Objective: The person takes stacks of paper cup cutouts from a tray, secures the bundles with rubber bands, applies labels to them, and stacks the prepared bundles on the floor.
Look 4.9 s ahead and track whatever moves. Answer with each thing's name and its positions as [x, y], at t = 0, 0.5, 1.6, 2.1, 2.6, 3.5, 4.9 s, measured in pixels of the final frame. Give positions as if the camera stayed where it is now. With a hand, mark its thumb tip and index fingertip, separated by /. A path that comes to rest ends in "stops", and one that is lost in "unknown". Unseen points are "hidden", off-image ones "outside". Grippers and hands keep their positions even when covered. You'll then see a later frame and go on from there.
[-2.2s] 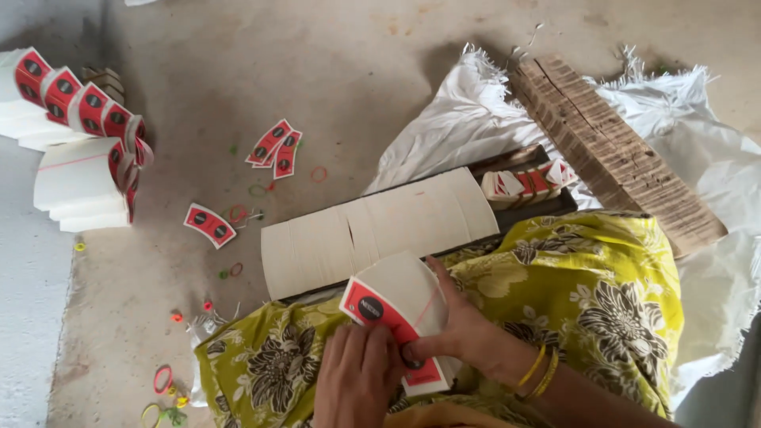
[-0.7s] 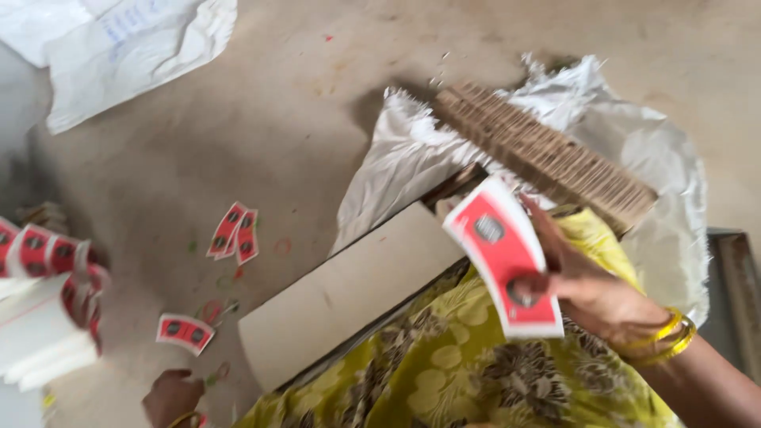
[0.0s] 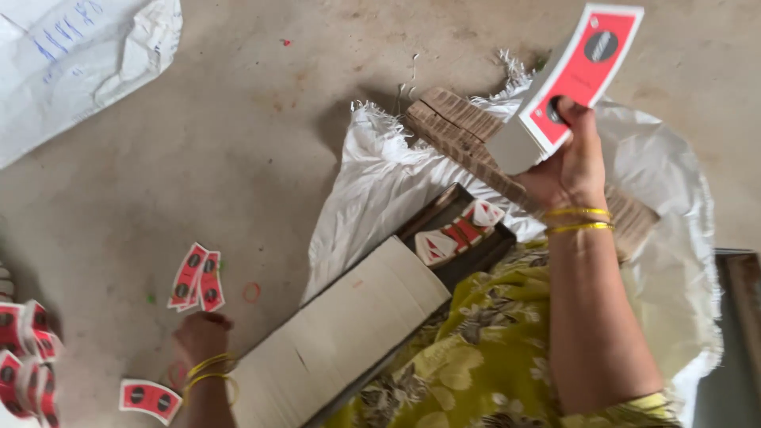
stack of red printed paper cup cutouts: [568, 86] [553, 83] [487, 189] [441, 220] [425, 229] [437, 234] [438, 237]
rubber-banded bundle of cream paper scraps: [459, 232] [459, 232] [407, 208] [367, 198] [324, 208] [331, 204] [331, 204]
left hand: [221, 323]/[225, 322] [450, 255]/[419, 199] [409, 217]/[393, 205] [368, 207]/[357, 202] [315, 219]/[328, 203] [378, 241]/[378, 234] [362, 245]/[368, 238]
right hand: [570, 91]/[545, 83] [561, 99]/[536, 88] [469, 238]/[539, 153] [430, 265]/[461, 180] [423, 276]/[434, 189] [452, 222]/[460, 203] [471, 232]/[460, 209]

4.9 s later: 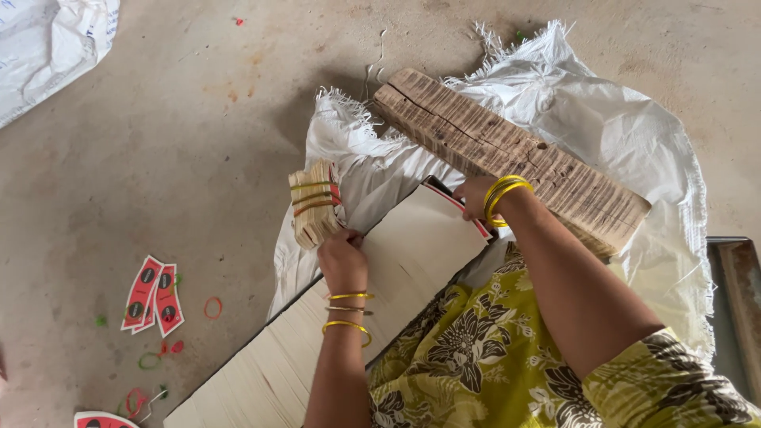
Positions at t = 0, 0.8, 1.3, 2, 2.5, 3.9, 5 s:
left hand: [352, 240]/[358, 232] [369, 240]/[377, 219] [386, 230]/[391, 206] [393, 223]/[386, 206] [374, 216]/[383, 206] [396, 211]/[405, 192] [406, 197]/[414, 186]
right hand: [465, 219]/[452, 195] [475, 215]/[457, 207] [467, 219]/[455, 201] [482, 219]/[476, 210] [480, 222]/[457, 212] [474, 225]/[436, 198] [473, 226]/[454, 207]

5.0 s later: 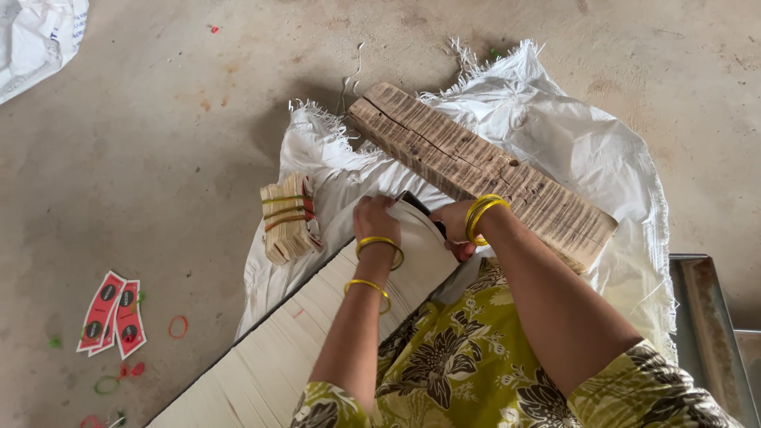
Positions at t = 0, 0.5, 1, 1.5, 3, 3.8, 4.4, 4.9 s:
stack of red printed paper cup cutouts: [416, 240] [423, 252] [401, 254] [393, 269] stops
left hand: [382, 212]/[391, 201] [415, 217]/[390, 180] [365, 251]/[332, 218] outside [352, 252]/[362, 238] [383, 294]/[344, 240] [330, 282]/[329, 255] [326, 267]/[333, 251]
right hand: [448, 244]/[430, 224] [442, 250]/[433, 236] [435, 263]/[412, 233] [440, 231]/[449, 238] [426, 239]/[422, 233] [424, 233]/[427, 228] [420, 242]/[420, 236] [430, 250]/[399, 215]

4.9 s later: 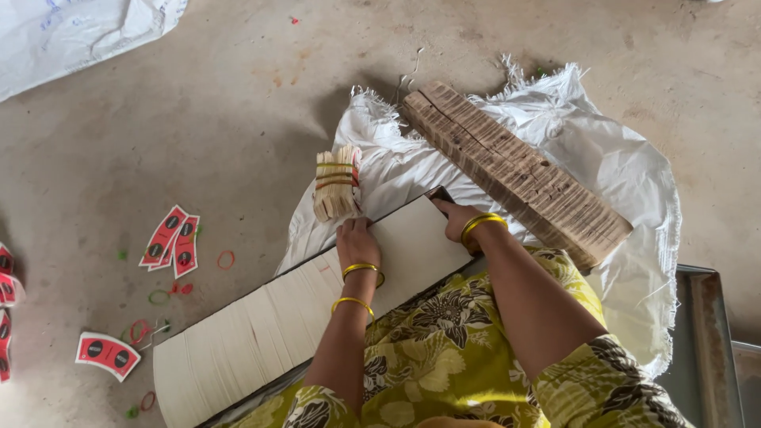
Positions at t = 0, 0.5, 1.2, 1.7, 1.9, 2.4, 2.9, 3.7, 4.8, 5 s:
left hand: [364, 233]/[371, 221] [417, 253]/[393, 222] [366, 246]/[374, 231] [368, 245]/[372, 233] [366, 240]/[372, 234] [369, 246]/[375, 236] [375, 257]/[350, 220] [389, 264]/[370, 229] [177, 327]/[150, 321] [96, 312]/[46, 313]
right hand: [457, 232]/[435, 200] [456, 232]/[435, 199] [449, 243]/[436, 219] [448, 237]/[445, 225] [451, 238]/[446, 226] [454, 243]/[446, 231] [451, 238]/[442, 222] [456, 242]/[435, 213] [437, 226]/[429, 209] [398, 246]/[386, 229]

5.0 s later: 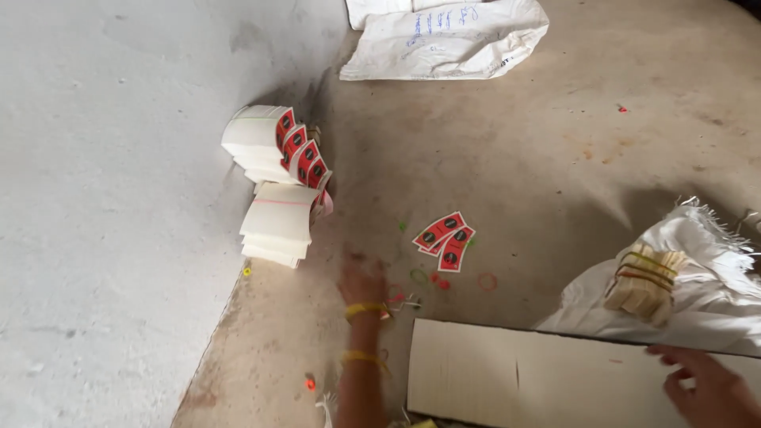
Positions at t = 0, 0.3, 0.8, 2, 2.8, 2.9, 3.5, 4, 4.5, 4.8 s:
stack of red printed paper cup cutouts: [282, 212] [282, 212] [283, 198] [269, 217] outside outside outside outside outside outside
red rubber band: [282, 202] [282, 200] [283, 198] [269, 208] outside outside outside outside outside outside
left hand: [380, 262]/[352, 242] [326, 212]/[280, 173] [299, 216]/[260, 178] [231, 187]/[229, 221] outside outside outside outside outside outside
right hand: [668, 378]/[657, 350] [609, 401]/[594, 377] [598, 385]/[572, 362] [292, 224]/[285, 209] outside outside outside outside outside outside

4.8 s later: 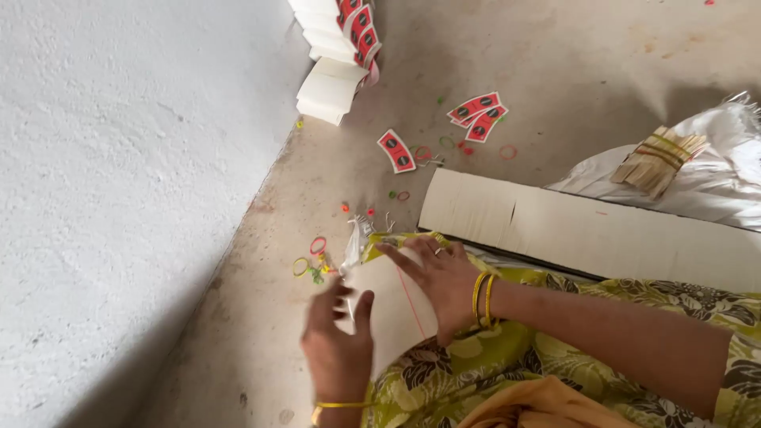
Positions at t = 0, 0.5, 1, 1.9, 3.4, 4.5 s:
stack of red printed paper cup cutouts: [392, 309] [387, 297] [386, 309] [391, 285] [341, 147] [346, 135]
red rubber band: [411, 303] [397, 282] [367, 285] [308, 339] stops
left hand: [386, 301]/[358, 272] [403, 292]/[398, 301] [341, 333]/[340, 332] [310, 252]/[310, 243] [332, 137]/[318, 141] [328, 141]/[341, 120]
right hand: [451, 342]/[384, 240] [437, 347]/[379, 244] [439, 350]/[380, 242] [447, 339]/[390, 244] [375, 171]/[354, 162] [357, 153]/[364, 140]

